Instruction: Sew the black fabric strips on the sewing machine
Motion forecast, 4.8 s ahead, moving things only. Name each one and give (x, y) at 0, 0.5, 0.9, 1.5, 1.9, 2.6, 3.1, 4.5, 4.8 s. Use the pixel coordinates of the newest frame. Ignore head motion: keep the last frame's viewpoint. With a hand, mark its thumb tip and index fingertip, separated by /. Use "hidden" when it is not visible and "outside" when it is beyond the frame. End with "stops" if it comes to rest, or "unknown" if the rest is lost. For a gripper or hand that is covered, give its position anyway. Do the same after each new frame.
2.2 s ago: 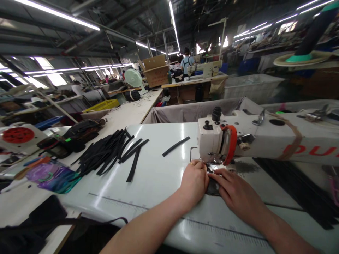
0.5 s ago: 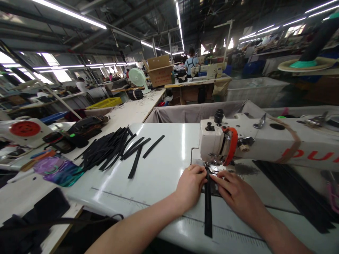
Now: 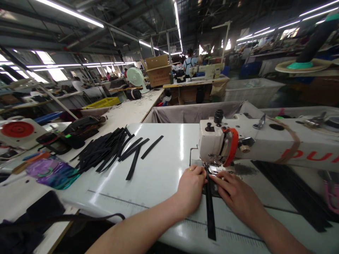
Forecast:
black fabric strip: (210, 203) (212, 199) (210, 192) (210, 190) (208, 178) (207, 170) (207, 169) (159, 145) (159, 145)
black fabric strip: hidden hidden hidden hidden hidden hidden hidden (227, 197) (218, 211)
right hand: (219, 184)/(210, 177) (220, 185)/(209, 177) (220, 188)/(211, 185) (213, 198)/(214, 205) (214, 193)/(211, 197) (215, 183)/(208, 178) (215, 182)/(208, 178) (227, 211)/(228, 207) (216, 200)/(203, 194)

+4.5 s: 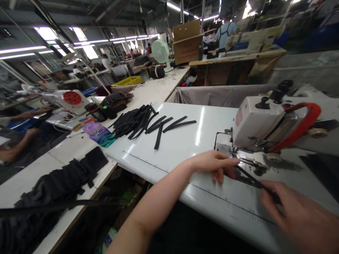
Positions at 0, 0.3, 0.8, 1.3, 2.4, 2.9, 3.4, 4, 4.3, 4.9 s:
black fabric strip: (258, 183) (244, 193) (235, 184) (235, 184) (237, 178) (235, 184) (235, 169) (235, 158) (235, 156) (236, 154)
left hand: (236, 158)/(234, 168) (232, 160)/(235, 159) (233, 161)/(234, 165) (234, 161)/(234, 164) (234, 160)/(229, 163) (232, 162)/(234, 167) (232, 160)/(235, 163) stops
right hand: (255, 196)/(256, 193) (245, 183)/(230, 175) (246, 179)/(233, 169) (243, 178)/(231, 167) (240, 177)/(232, 167) (243, 174)/(235, 171) (251, 182)/(238, 182) (247, 171)/(235, 163) stops

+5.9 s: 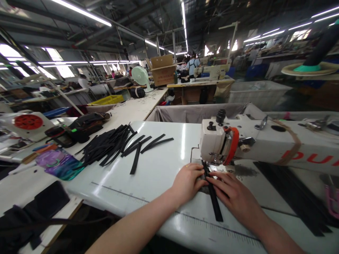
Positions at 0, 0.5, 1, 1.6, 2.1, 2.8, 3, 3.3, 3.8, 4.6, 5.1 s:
black fabric strip: (212, 191) (209, 191) (209, 187) (208, 173) (207, 168) (207, 167) (208, 167) (208, 168) (207, 167) (194, 150) (163, 151)
left hand: (209, 182)/(207, 177) (208, 184)/(210, 178) (206, 178)/(210, 176) (207, 178)/(210, 175) (207, 178)/(210, 174) (208, 176)/(211, 173) (207, 175)/(211, 173) (207, 175)/(210, 174) (207, 175)/(210, 174) (203, 163)/(206, 167) (204, 172)/(200, 178)
right hand: (216, 186)/(207, 179) (215, 186)/(209, 180) (216, 187)/(210, 183) (216, 186)/(210, 184) (216, 182)/(208, 175) (217, 182)/(208, 175) (217, 183)/(209, 175) (217, 182)/(209, 175) (217, 182)/(209, 176) (218, 182)/(211, 178) (269, 182)/(269, 186)

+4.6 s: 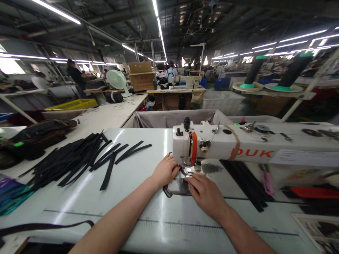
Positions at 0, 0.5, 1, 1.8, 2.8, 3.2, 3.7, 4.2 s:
black fabric strip: (171, 155) (140, 159) stops
black fabric strip: hidden (228, 172) (193, 218) hidden (184, 201) (185, 196) (183, 187) (182, 173)
left hand: (179, 166)/(181, 169) (178, 175)/(175, 182) (192, 189)/(195, 185) (180, 176)/(184, 178) stops
right hand: (191, 182)/(185, 179) (229, 175)/(229, 178) (193, 200)/(193, 206) unknown

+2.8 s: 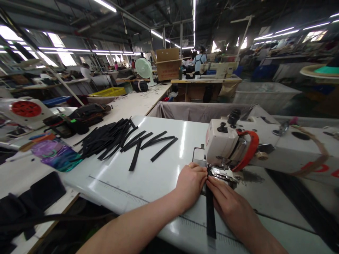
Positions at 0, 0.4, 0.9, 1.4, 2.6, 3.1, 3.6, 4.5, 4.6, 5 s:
black fabric strip: (210, 205) (212, 200) (211, 189) (210, 174) (210, 170) (195, 150) (209, 196) (211, 194) (211, 190) (210, 179)
left hand: (209, 177)/(210, 179) (209, 175)/(211, 181) (208, 175)/(210, 180) (209, 175)/(210, 181) (210, 176)/(211, 180) (200, 157)/(201, 161) (208, 181)/(211, 181) (211, 179)/(212, 181) (209, 177)/(211, 180) (208, 176)/(212, 179)
right hand: (217, 194)/(206, 182) (217, 191)/(207, 182) (222, 195)/(212, 195) (221, 187)/(210, 182) (221, 186)/(210, 177) (221, 187)/(213, 184) (216, 189)/(209, 183) (217, 189)/(210, 183) (220, 189)/(212, 185) (224, 192)/(213, 194)

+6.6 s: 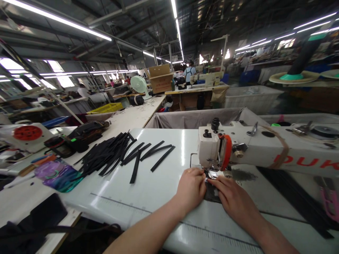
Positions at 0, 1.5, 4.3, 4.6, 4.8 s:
black fabric strip: (207, 172) (197, 171) hidden hidden hidden
black fabric strip: hidden hidden hidden (225, 219) (214, 220)
left hand: (203, 180)/(208, 177) (205, 180)/(205, 180) (204, 184)/(210, 181) (216, 192)/(216, 187) (209, 187)/(208, 181)
right hand: (222, 189)/(209, 181) (208, 194)/(206, 189) unknown

